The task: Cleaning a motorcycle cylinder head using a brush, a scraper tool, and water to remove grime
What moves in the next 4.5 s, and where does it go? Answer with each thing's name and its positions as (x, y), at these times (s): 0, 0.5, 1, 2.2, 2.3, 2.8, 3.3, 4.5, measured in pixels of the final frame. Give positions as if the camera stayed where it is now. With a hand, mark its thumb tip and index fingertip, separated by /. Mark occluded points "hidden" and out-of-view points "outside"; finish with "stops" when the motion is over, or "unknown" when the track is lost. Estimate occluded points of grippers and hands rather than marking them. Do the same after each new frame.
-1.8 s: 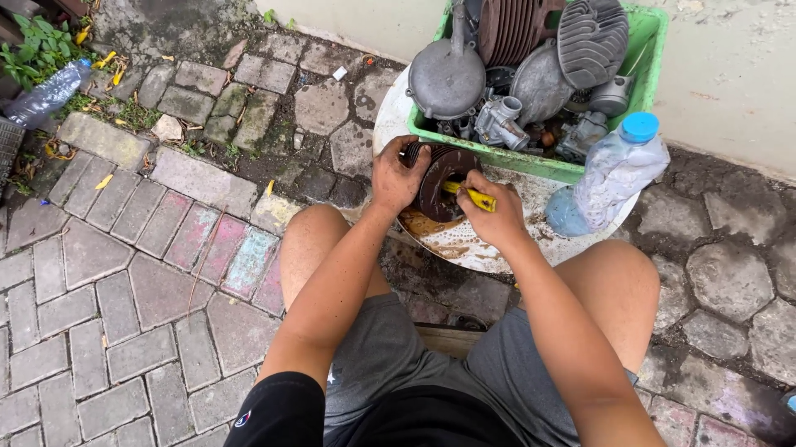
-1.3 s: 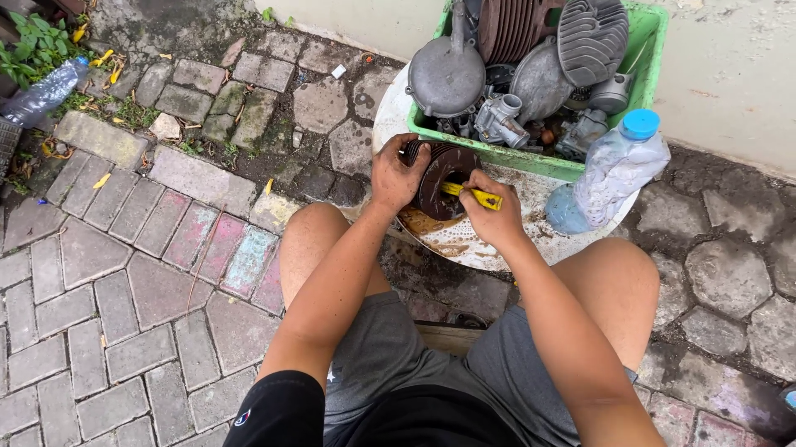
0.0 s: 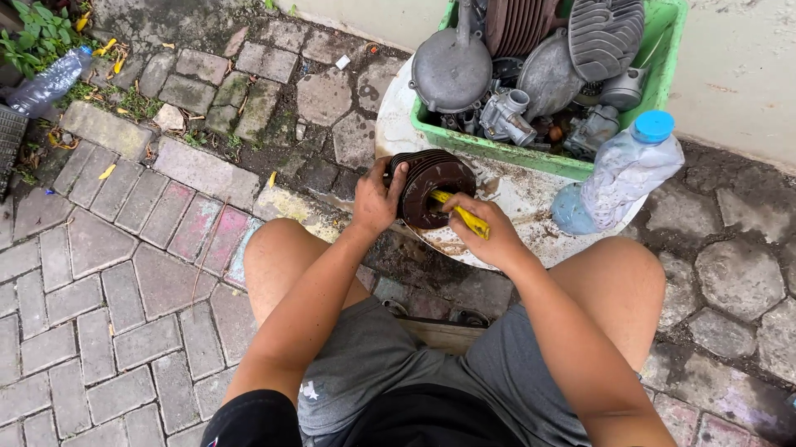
yellow wire brush: (456, 210) (456, 219) (459, 208) (462, 218) (482, 204) (490, 198) (448, 212) (456, 205)
right hand: (456, 218)/(445, 210) (447, 215)/(451, 224) (442, 198)/(444, 212) (460, 201)/(436, 213) (477, 190)/(457, 193) (466, 202)/(472, 196) (436, 216)/(444, 212) (450, 200)/(445, 201)

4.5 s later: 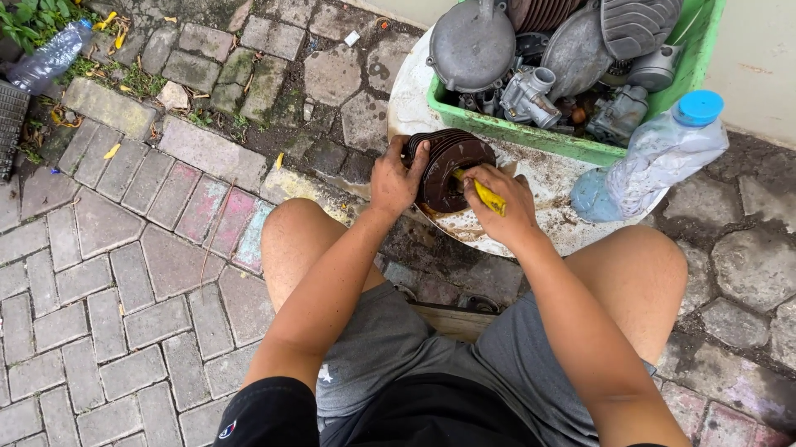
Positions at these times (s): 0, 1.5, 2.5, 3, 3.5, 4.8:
yellow wire brush: (476, 189) (481, 187) (479, 191) (479, 191) (483, 191) (523, 198)
left hand: (425, 144)/(414, 146) (430, 140)/(416, 142) (432, 142)/(417, 142) (432, 139)/(417, 142) (433, 136)/(418, 138) (438, 133)/(424, 137)
right hand: (471, 184)/(464, 185) (467, 179)/(467, 180) (459, 183)/(470, 193) (465, 186)/(475, 193) (470, 187)/(479, 196) (510, 219)/(507, 189)

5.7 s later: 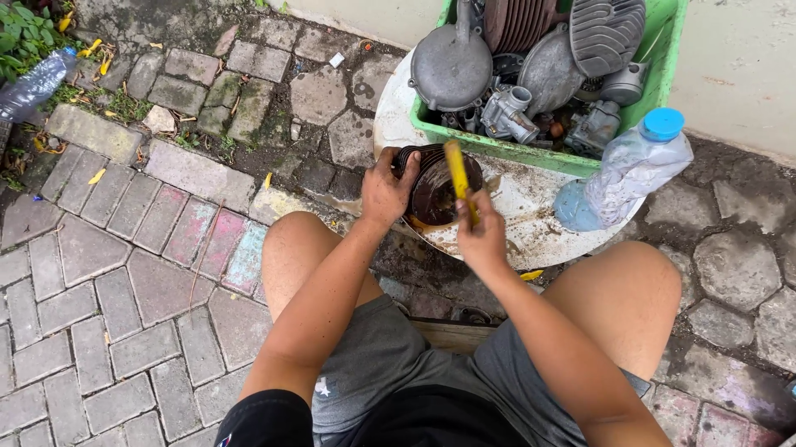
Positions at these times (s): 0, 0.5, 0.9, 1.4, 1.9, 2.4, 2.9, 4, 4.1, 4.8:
yellow wire brush: (463, 192) (443, 206) (471, 212) (448, 240) (462, 224) (429, 229) (438, 221) (479, 216) (466, 206) (473, 181)
right hand: (463, 213)/(460, 207) (447, 225)/(442, 228) (468, 220)/(468, 224) (444, 242)/(447, 241) (461, 217)/(466, 212) (434, 247)/(430, 252) (438, 241)/(434, 248) (501, 229)/(488, 220) (480, 216)/(472, 213) (494, 189)/(496, 183)

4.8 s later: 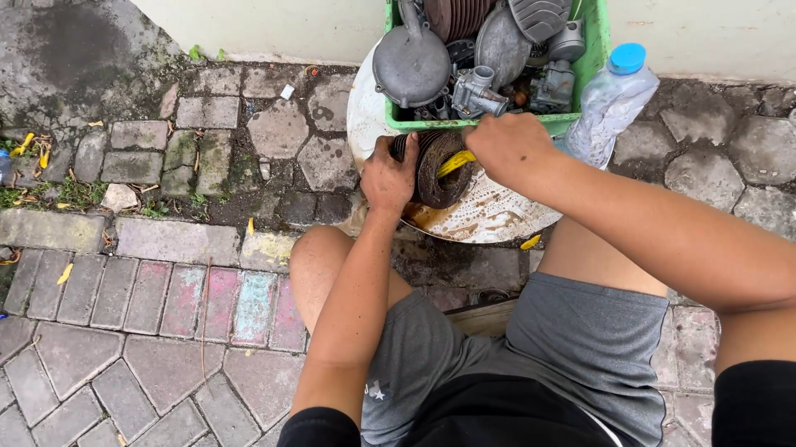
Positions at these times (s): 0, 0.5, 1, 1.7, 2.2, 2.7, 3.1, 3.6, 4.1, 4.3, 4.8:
rusty finned engine cylinder: (435, 166) (433, 165) (434, 167) (434, 164) (433, 166) (436, 165) (436, 165) (435, 168) (443, 178) (452, 176) (443, 182)
yellow wire brush: (470, 155) (464, 171) (464, 179) (463, 173) (457, 162) (473, 154) (472, 155) (484, 185) (510, 207) (519, 221) (500, 157)
left hand: (414, 135)/(396, 145) (413, 133)/(397, 144) (411, 135)/(396, 145) (413, 132)/(397, 142) (415, 133)/(397, 145) (415, 132)/(398, 145) (414, 133)/(398, 144) (412, 141)/(398, 150) (430, 167)/(406, 159) (447, 178)/(423, 160) (438, 194)/(418, 172)
right hand: (492, 157)/(491, 151) (488, 184)/(485, 185) (486, 199)/(475, 193) (477, 187)/(473, 188) (485, 168)/(469, 161) (485, 159)/(490, 163) (487, 166)/(494, 160) (509, 204)/(498, 193) (525, 215)/(534, 206) (558, 231)/(560, 215) (503, 216)/(506, 192)

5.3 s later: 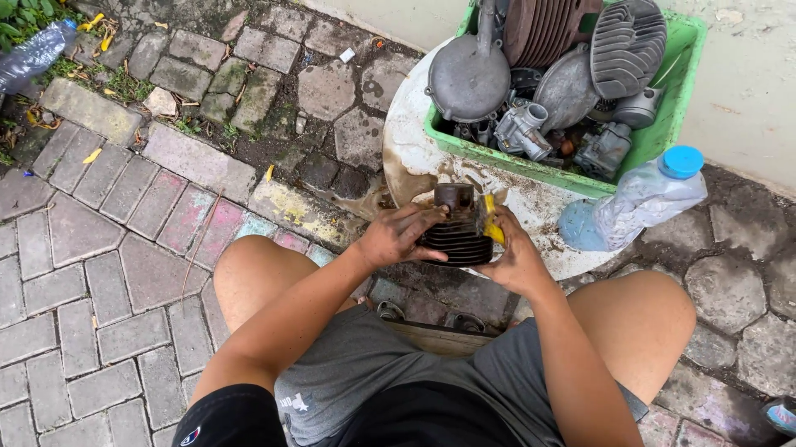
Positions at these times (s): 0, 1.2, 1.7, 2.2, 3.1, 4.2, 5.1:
rusty finned engine cylinder: (453, 228) (456, 228) (462, 220) (467, 217) (459, 218) (473, 218) (471, 221)
yellow wire brush: (493, 220) (445, 300) (436, 286) (435, 283) (539, 261) (491, 203) (487, 193)
left hand: (448, 254)/(441, 219) (432, 196)/(428, 180) (429, 188)/(438, 179) (424, 190)/(437, 187) (442, 240)/(452, 177) (490, 234)/(483, 187) (492, 233)/(483, 188)
right hand: (466, 265)/(484, 238) (446, 271)/(467, 277) (450, 262)/(463, 267) (463, 272)/(472, 264) (566, 269)/(574, 265) (482, 210)/(488, 201) (477, 201)/(477, 191)

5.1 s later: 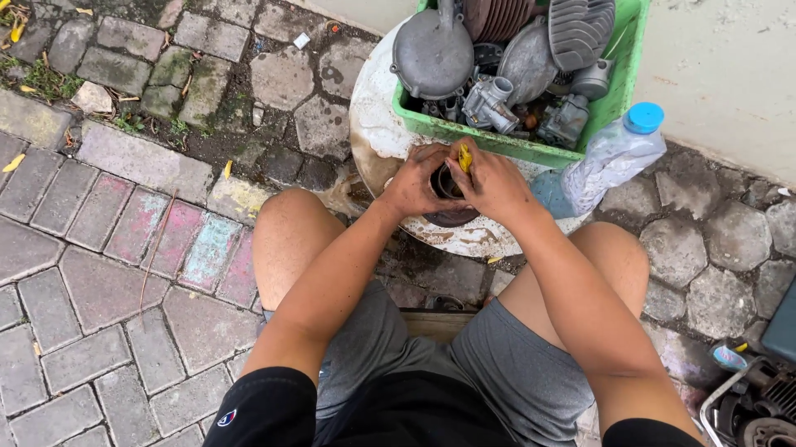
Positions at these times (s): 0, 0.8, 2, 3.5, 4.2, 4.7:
rusty finned engine cylinder: (449, 194) (453, 192) (456, 193) (455, 194) (465, 188) (466, 186)
yellow wire brush: (464, 161) (464, 177) (472, 170) (481, 180) (499, 233) (507, 218)
left hand: (470, 204)/(458, 160) (471, 208)/(461, 162) (471, 204)/(461, 162) (472, 211)/(464, 163) (466, 156)/(479, 139) (452, 142)/(460, 121)
right hand: (455, 171)/(454, 160) (472, 191)/(458, 178) (466, 181)/(470, 186) (484, 188)/(478, 170) (493, 293)/(499, 233) (504, 236)/(501, 227)

